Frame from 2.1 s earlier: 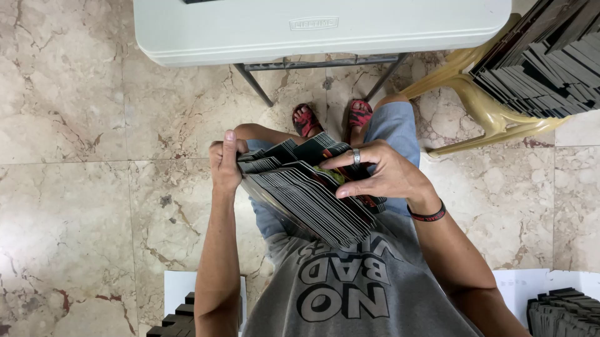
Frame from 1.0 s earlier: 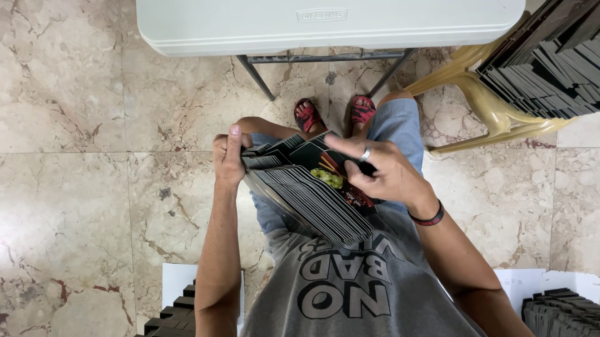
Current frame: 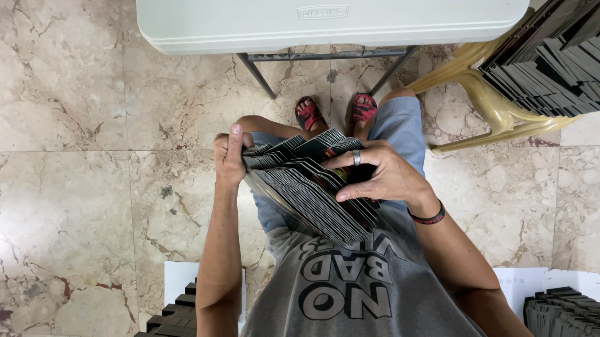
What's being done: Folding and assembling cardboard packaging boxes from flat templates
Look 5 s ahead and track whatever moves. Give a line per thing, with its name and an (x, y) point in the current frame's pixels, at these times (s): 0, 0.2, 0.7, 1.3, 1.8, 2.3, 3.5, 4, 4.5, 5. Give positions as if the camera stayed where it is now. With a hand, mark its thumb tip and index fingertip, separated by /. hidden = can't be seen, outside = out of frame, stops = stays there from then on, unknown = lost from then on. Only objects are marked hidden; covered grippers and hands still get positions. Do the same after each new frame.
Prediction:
left hand: (236, 126)/(249, 158) (237, 125)/(250, 159) (239, 126)/(253, 155) (241, 126)/(256, 153) (241, 125)/(255, 153) (242, 125)/(257, 153) (243, 125)/(258, 149) (244, 126)/(258, 149) (244, 126)/(258, 151) (244, 122)/(252, 151)
right hand: (337, 197)/(326, 167) (341, 170)/(325, 146) (327, 202)/(317, 165) (342, 170)/(321, 161) (325, 202)/(316, 165) (332, 171)/(319, 151) (320, 200)/(314, 159) (321, 198)/(314, 159) (323, 194)/(314, 162) (332, 172)/(308, 158)

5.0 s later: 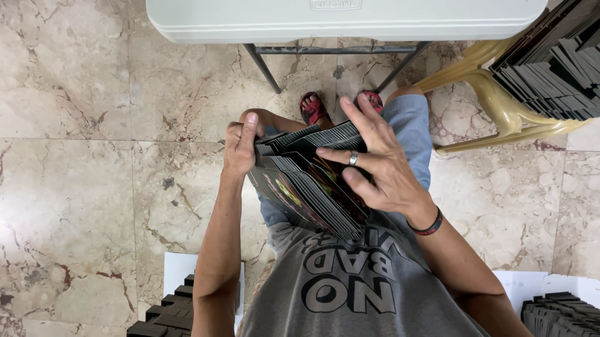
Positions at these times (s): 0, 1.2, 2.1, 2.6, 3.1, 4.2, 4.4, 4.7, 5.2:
thick bundle of black flat box templates: (311, 178) (312, 177) (307, 180) (307, 179) (305, 180) (305, 179) (307, 178) (316, 171) (291, 173)
left hand: (253, 115)/(260, 144) (255, 116)/(259, 148) (256, 115)/(262, 145) (256, 114)/(261, 147) (257, 115)/(260, 147) (257, 115)/(261, 146) (258, 109)/(269, 129) (235, 112)/(262, 117) (246, 172)/(237, 137)
right hand: (343, 168)/(319, 153) (326, 188)/(319, 154) (313, 198)/(311, 151) (317, 191)/(311, 152) (327, 169)/(301, 154) (318, 164)/(306, 146) (320, 171)/(321, 139) (384, 154)/(389, 109) (355, 223)/(345, 174)

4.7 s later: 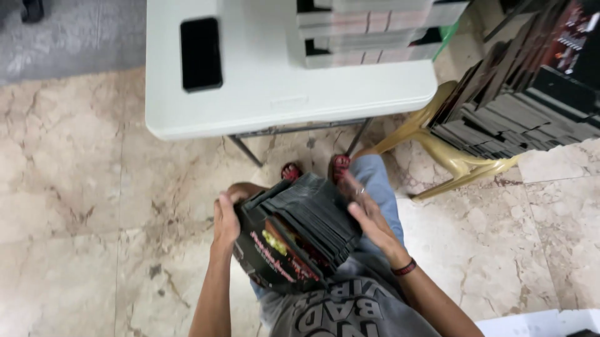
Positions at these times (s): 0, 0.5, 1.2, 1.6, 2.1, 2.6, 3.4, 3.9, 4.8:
thick bundle of black flat box templates: (295, 234) (276, 240) (322, 68) (347, 61) (343, 60) outside outside outside outside
left hand: (219, 191)/(244, 192) (232, 243)/(221, 213) (255, 110)/(233, 81) (297, 85)/(275, 61) (282, 98)/(265, 70) outside outside (284, 54)/(276, 70) (285, 60)/(288, 67)
right hand: (345, 209)/(345, 173) (337, 277)/(322, 233) (375, 96)/(398, 72) (392, 77)/(429, 38) (400, 94)/(398, 89) outside outside outside outside

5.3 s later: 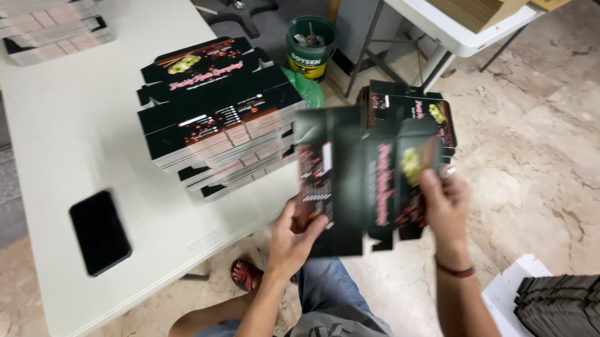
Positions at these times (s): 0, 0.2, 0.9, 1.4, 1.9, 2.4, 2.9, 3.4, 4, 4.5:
thin bundle of black flat box templates: (367, 180) (308, 167) (217, 85) (218, 91) (342, 194) (328, 221) (326, 225) (239, 190) (246, 177) (210, 77)
thin bundle of black flat box templates: (412, 105) (412, 105) (410, 126) (420, 121) (386, 194) (341, 232) (334, 254) (233, 199) (239, 182) (209, 82)
left hand: (315, 217)/(309, 199) (284, 218)/(278, 219) (198, 117)/(164, 97) (191, 139)/(193, 123) (330, 257)/(349, 262) (315, 289)/(334, 273) (309, 281)/(285, 254) (193, 224)/(191, 218) (198, 225)/(199, 217) (158, 123)/(129, 109)
right hand: (426, 172)/(421, 179) (456, 142)/(450, 149) (429, 132)/(450, 145) (461, 119)/(465, 122) (400, 189)/(387, 196) (373, 215)/(375, 220) (361, 223)/(356, 219) (267, 181)/(262, 154) (296, 171)/(292, 166) (272, 73)/(290, 65)

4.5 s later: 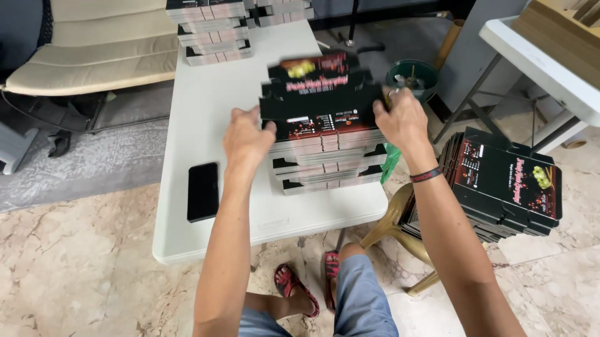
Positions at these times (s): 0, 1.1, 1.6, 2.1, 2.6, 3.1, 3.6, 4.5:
thin bundle of black flat box templates: (321, 96) (324, 109) stops
bundle of black flat box templates: (506, 178) (506, 178) (506, 178) (506, 178) (506, 178) (502, 179) (493, 177) (498, 184)
left hand: (272, 123)/(256, 108) (285, 156)/(258, 136) (280, 162)/(253, 137) (211, 209)/(185, 194) (222, 210)/(196, 194) (376, 258)/(377, 238) (451, 195)/(442, 197) (473, 200)/(438, 181)
right hand: (372, 102)/(390, 99) (380, 91)/(381, 93) (381, 92)/(382, 99) (423, 297)/(423, 293) (553, 244)/(569, 234) (560, 183)/(578, 195) (531, 185)/(545, 196) (535, 187)/(548, 197)

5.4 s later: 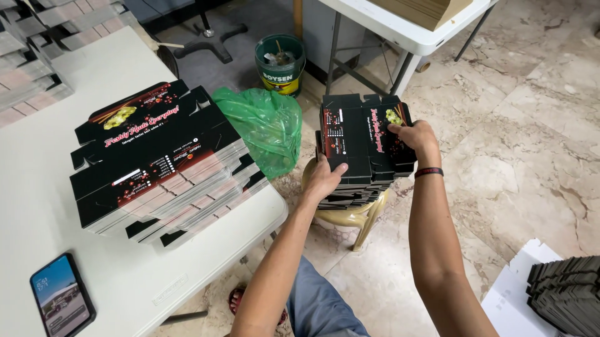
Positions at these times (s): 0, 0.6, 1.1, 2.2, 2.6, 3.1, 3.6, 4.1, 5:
bundle of black flat box templates: (366, 136) (368, 132) (379, 141) (203, 224) (202, 225) (209, 210) (187, 230) (202, 228) (308, 215)
left hand: (346, 166)/(321, 159) (345, 162)/(319, 156) (314, 208)/(288, 172) (172, 270)/(131, 258) (168, 275)/(106, 263) (180, 265)/(149, 257) (172, 275)/(133, 259) (179, 269)/(158, 259) (159, 313)/(103, 300)
right hand: (385, 128)/(405, 134) (389, 108)/(399, 115) (414, 141)/(415, 130) (226, 218)/(223, 193) (231, 214)/(243, 177) (238, 184)/(199, 196) (154, 246)/(121, 230) (160, 272)/(181, 216) (329, 199)/(346, 198)

